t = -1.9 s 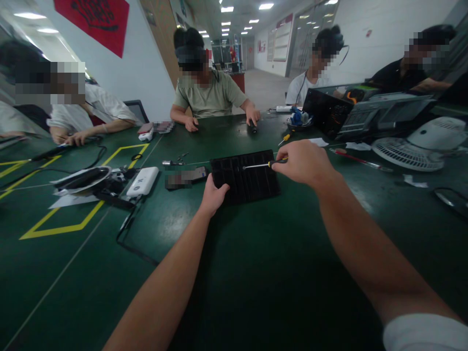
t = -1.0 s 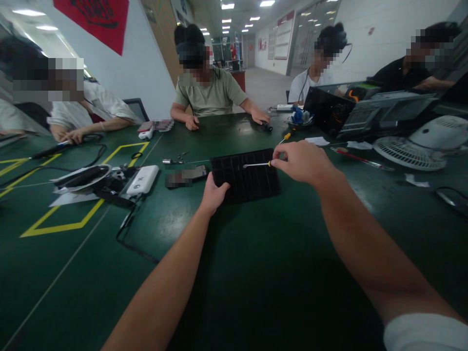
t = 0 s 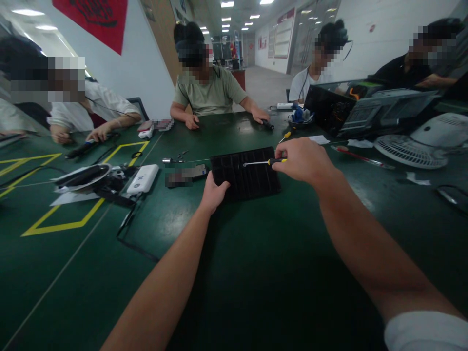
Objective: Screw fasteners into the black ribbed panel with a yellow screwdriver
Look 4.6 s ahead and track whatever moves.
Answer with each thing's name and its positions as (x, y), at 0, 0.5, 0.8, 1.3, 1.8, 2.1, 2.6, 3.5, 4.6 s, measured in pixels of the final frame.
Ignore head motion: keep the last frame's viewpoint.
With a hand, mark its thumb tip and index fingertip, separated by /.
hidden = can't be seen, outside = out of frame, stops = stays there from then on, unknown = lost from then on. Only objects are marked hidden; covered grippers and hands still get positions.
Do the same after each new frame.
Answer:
black ribbed panel: (245, 175) (245, 175) (245, 174) (245, 175) (246, 174) (247, 175) (272, 171) (335, 148) (389, 151)
yellow and black screwdriver: (271, 161) (270, 162) (271, 160) (280, 144) (328, 159) (336, 161) (352, 164) stops
small silver screw: (244, 164) (245, 165) (245, 165) (245, 165) (245, 165) (246, 165) (273, 160) hidden hidden
right hand: (276, 164)/(275, 162) (275, 163)/(277, 161) (273, 162)/(276, 159) (282, 148)/(286, 144) (326, 164)/(328, 160) (331, 162)/(335, 157) (252, 200)/(258, 172) (336, 163)/(340, 155) (400, 164)/(378, 152)

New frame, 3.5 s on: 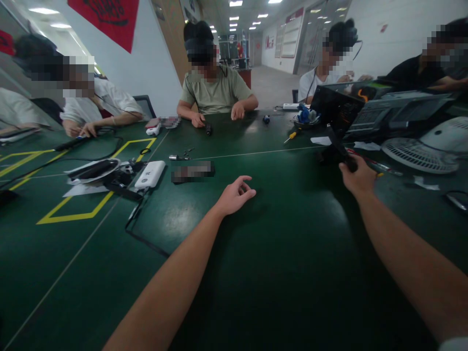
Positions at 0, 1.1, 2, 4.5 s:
black ribbed panel: (341, 150) (397, 154) (253, 198) (259, 205)
left hand: (254, 191)/(253, 180) (255, 192)/(253, 182) (231, 176)/(230, 178) (240, 187)/(241, 186)
right hand: (342, 165)/(346, 157) (408, 167)/(386, 155) unknown

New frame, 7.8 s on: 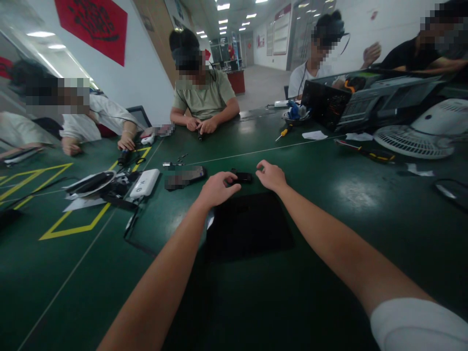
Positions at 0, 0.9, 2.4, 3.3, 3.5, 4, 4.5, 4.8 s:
small black mounting bracket: (241, 177) (230, 176) (241, 203) (229, 191) (232, 188) (241, 200) (243, 205) (246, 208)
left hand: (240, 186)/(236, 180) (235, 189)/(235, 179) (238, 210)/(246, 201) (240, 199)/(238, 193) (234, 198)/(247, 174) (237, 207)/(258, 189) (239, 213)/(259, 194) (246, 215)/(259, 195)

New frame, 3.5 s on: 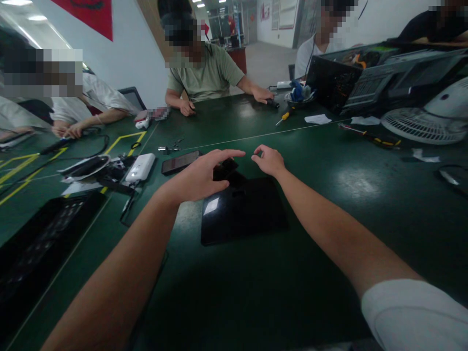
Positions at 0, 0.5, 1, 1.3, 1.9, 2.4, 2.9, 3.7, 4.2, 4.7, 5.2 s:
black ribbed panel: (244, 210) (244, 210) (244, 210) (244, 210) (246, 208) (259, 171) (242, 166) (231, 173) stops
small black mounting bracket: (225, 171) (235, 183) (237, 189) (240, 192) (239, 188) (221, 169) (225, 170) hidden hidden hidden hidden
left hand: (227, 181)/(242, 157) (230, 191)/(253, 173) (233, 197)/(254, 179) (240, 199)/(254, 179) (244, 190)/(242, 190) (231, 160)/(225, 166) (222, 160)/(225, 165) unknown
right hand: (253, 157)/(254, 156) (254, 158)/(253, 155) (254, 158)/(253, 156) (254, 159)/(253, 156) (276, 153)/(271, 150) (251, 179)/(242, 178) (247, 178)/(252, 158) (246, 180)/(253, 159) (245, 189)/(249, 167) (248, 191)/(241, 184) (242, 176)/(239, 172)

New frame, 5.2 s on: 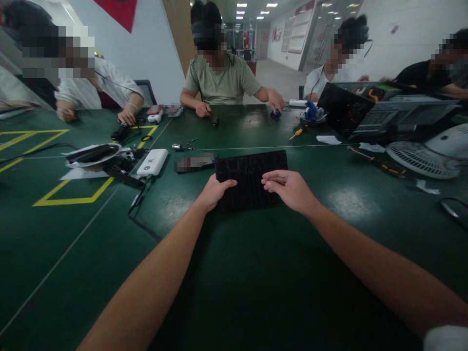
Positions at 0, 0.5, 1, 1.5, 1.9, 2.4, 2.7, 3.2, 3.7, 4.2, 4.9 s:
yellow and black screwdriver: (377, 164) (377, 164) (377, 164) (377, 164) (377, 164) (377, 164) (377, 164) (377, 164) (376, 164) (370, 161) (293, 176)
right hand: (264, 184)/(260, 179) (258, 163)/(257, 158) (254, 171)/(252, 166) (256, 174)/(251, 172) (253, 174)/(250, 172) (255, 173)/(252, 171) (254, 171)/(254, 170) (322, 165)/(326, 162) (353, 167)/(372, 163) (355, 164)/(367, 157) (297, 177)/(301, 176)

